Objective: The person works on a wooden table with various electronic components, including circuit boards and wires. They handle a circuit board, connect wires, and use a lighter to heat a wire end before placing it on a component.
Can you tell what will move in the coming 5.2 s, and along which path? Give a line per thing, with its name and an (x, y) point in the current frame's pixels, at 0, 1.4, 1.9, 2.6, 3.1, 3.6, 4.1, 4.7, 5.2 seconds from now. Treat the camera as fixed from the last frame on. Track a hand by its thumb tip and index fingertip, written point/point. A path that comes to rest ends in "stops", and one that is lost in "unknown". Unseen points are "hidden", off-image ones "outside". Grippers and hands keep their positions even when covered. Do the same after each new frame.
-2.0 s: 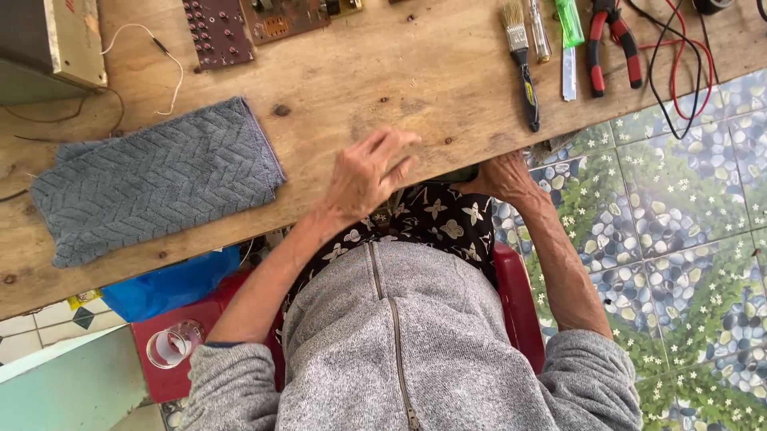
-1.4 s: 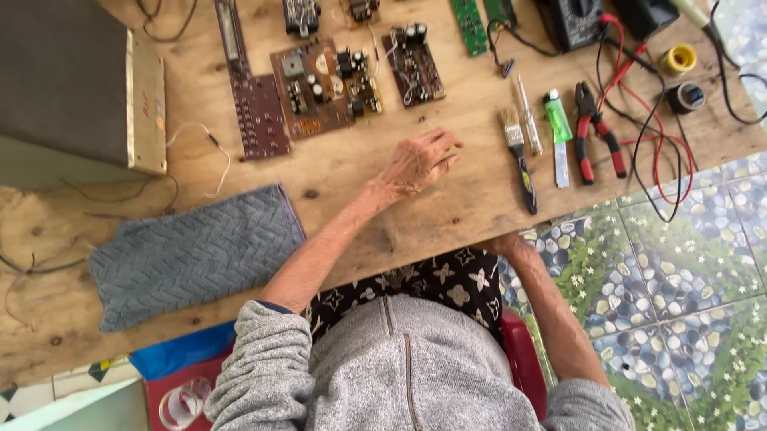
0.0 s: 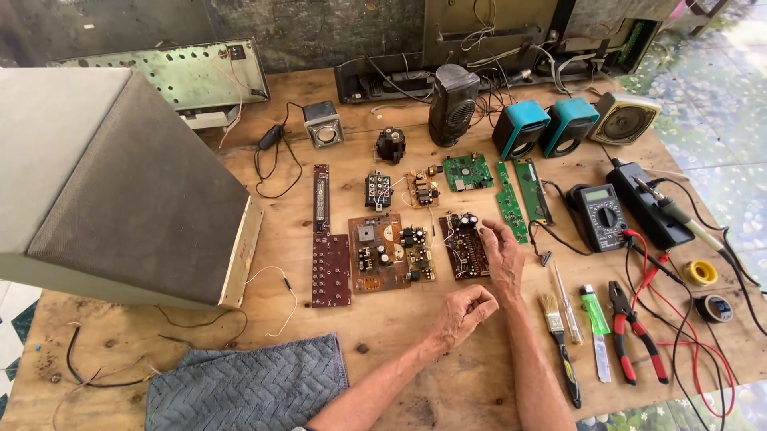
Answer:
left hand: (496, 300)/(495, 308) (495, 298)/(493, 302) (495, 295)/(493, 300) (497, 297)/(494, 300) (495, 297)/(493, 300) (475, 283)/(479, 282) (449, 276)/(445, 263) (470, 280)/(476, 282) (477, 285)/(481, 287)
right hand: (487, 229)/(485, 219) (470, 225)/(480, 211) (466, 219)/(470, 212) (464, 221)/(469, 209) (474, 218)/(475, 211) (473, 218)/(476, 211) (480, 215)/(482, 210) (478, 219)/(482, 211) (479, 223)/(480, 212)

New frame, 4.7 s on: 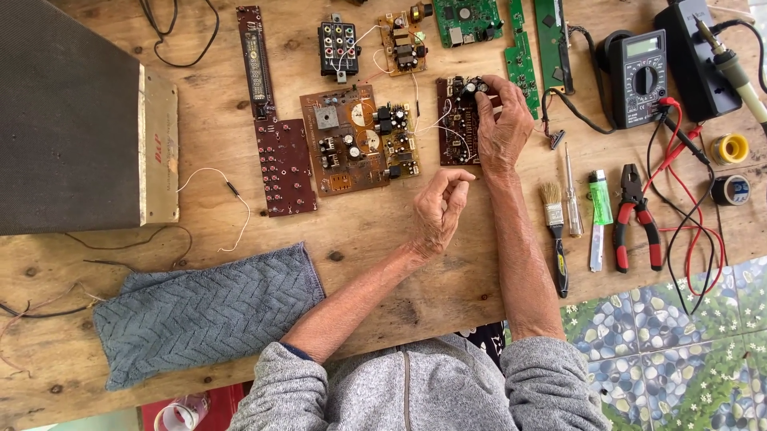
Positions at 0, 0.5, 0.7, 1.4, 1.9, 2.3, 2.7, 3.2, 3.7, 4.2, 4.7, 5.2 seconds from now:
folded gray towel: (206, 315) (206, 315) (206, 315) (206, 315) (206, 315) (215, 314) (212, 314) (273, 317) (322, 307) stops
thin brown wire: (150, 238) (150, 238) (150, 238) (150, 238) (150, 238) (150, 238) (150, 238) (196, 230) (214, 258) stops
left hand: (463, 180)/(471, 182) (473, 185)/(478, 188) (476, 186)/(480, 186) (482, 197)/(484, 196) (456, 217)/(478, 216) (310, 325)/(317, 291) (305, 316)/(311, 300) (370, 319)/(365, 312) (453, 267)/(447, 256) (455, 157)/(456, 151) (327, 185)/(321, 179) (244, 211)/(240, 214)

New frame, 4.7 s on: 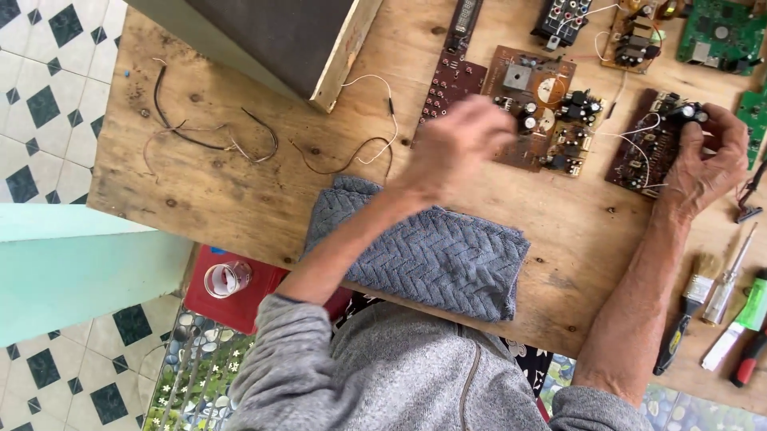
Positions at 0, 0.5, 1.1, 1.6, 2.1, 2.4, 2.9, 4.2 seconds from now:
white wire with black sleeve: (391, 107) (392, 105) (405, 114) (393, 144) (312, 128) (252, 111) stops
thin brown wire: (348, 164) (348, 164) (348, 164) (386, 151) (293, 136) (266, 133) (264, 140) (264, 140)
left hand: (508, 138)/(509, 129) (391, 130)/(388, 130) (376, 98)/(381, 97) (368, 142)/(363, 140) (278, 140)/(273, 145) (214, 121)/(207, 124) (378, 154)/(378, 140) (655, 203)/(659, 201)
right hand: (694, 128)/(704, 107) (696, 130)/(707, 109) (696, 127)/(706, 107) (693, 129)/(705, 109) (705, 124)/(696, 154) (698, 127)/(708, 110) (703, 123)/(721, 107) (691, 121)/(714, 106)

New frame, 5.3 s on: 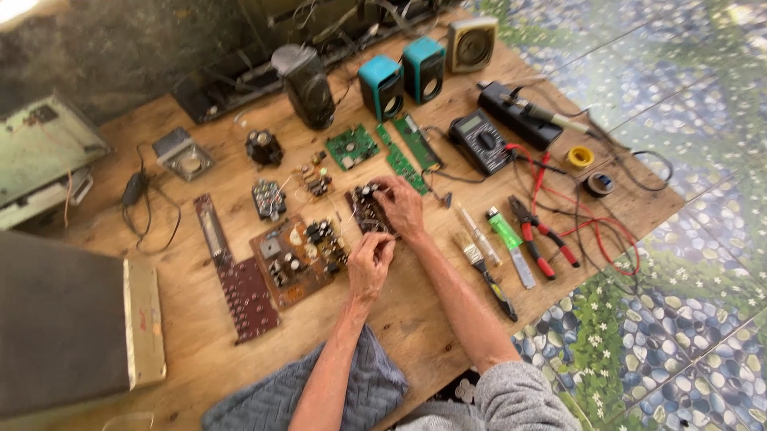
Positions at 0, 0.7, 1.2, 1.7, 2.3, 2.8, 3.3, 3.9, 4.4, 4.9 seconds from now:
left hand: (391, 240)/(393, 240) (397, 243)/(390, 240) (394, 245)/(387, 239) (392, 242)/(390, 236) (389, 241)/(388, 235) (391, 238)/(392, 239) (390, 238)/(392, 237) (390, 234)/(390, 230) (343, 235)/(348, 222) (335, 239)/(333, 223)
right hand: (376, 191)/(375, 181) (377, 189)/(374, 179) (378, 189)/(373, 179) (382, 186)/(379, 178) (373, 242)/(370, 224) (378, 241)/(376, 223) (375, 243)/(373, 225) (380, 233)/(381, 217) (388, 210)/(389, 201) (383, 215)/(384, 210)

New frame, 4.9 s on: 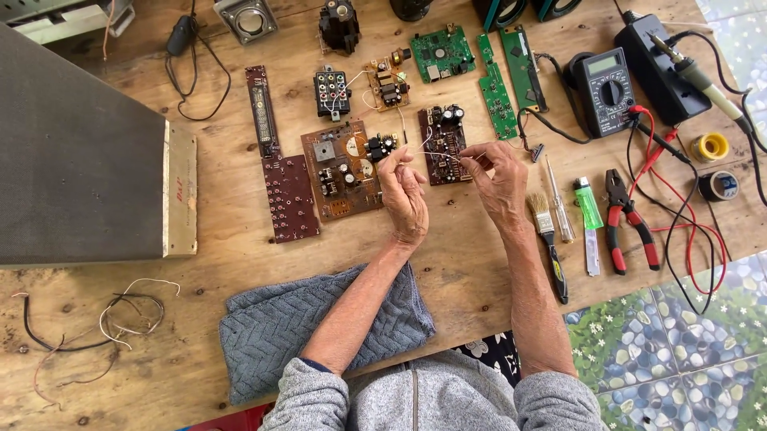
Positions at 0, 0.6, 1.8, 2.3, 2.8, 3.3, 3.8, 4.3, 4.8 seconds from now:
short white wire: (445, 154) (446, 150) hidden hidden (434, 155) (434, 155) (419, 152) (427, 143) (439, 119)
left hand: (402, 171)/(405, 152) (394, 173)/(390, 153) (482, 212)/(471, 211) (480, 212)/(466, 214) (422, 179)/(430, 164) (463, 196)/(473, 196) (470, 202)/(473, 198) (472, 196)/(470, 196) (432, 173)/(438, 158)
right hand: (461, 157)/(465, 152) (474, 147)/(477, 143) (396, 203)/(368, 136) (388, 205)/(361, 135) (462, 136)/(465, 127) (453, 154)/(455, 144) (419, 159)/(420, 148) (419, 141)/(418, 136) (453, 119)/(455, 119)

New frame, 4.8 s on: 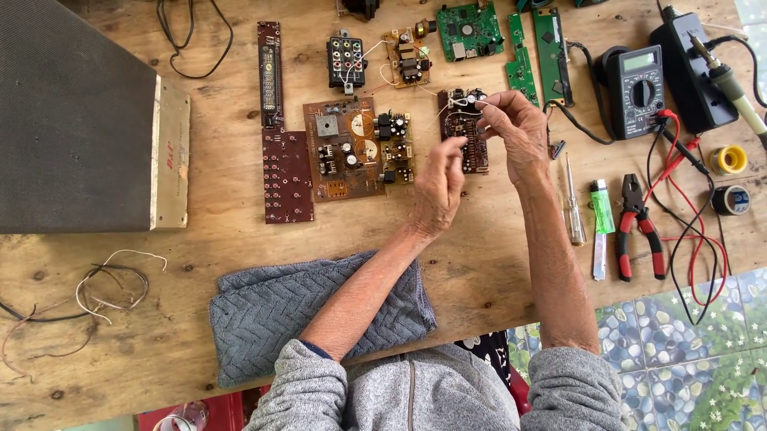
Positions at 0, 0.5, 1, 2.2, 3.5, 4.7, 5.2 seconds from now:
short white wire: (465, 103) (459, 109) (455, 134) (460, 127) (428, 174) (432, 172) (464, 156)
left hand: (452, 161)/(460, 145) (444, 151)/(453, 122) (447, 154)/(459, 120) (442, 143)/(448, 141) (441, 143)/(446, 140) (442, 139)/(449, 123) (433, 145)/(423, 114)
right hand: (483, 105)/(483, 104) (480, 119)/(479, 116) (467, 135)/(468, 131) (487, 114)/(483, 115) (491, 112)/(494, 110) (442, 144)/(445, 137) (507, 115)/(505, 108)

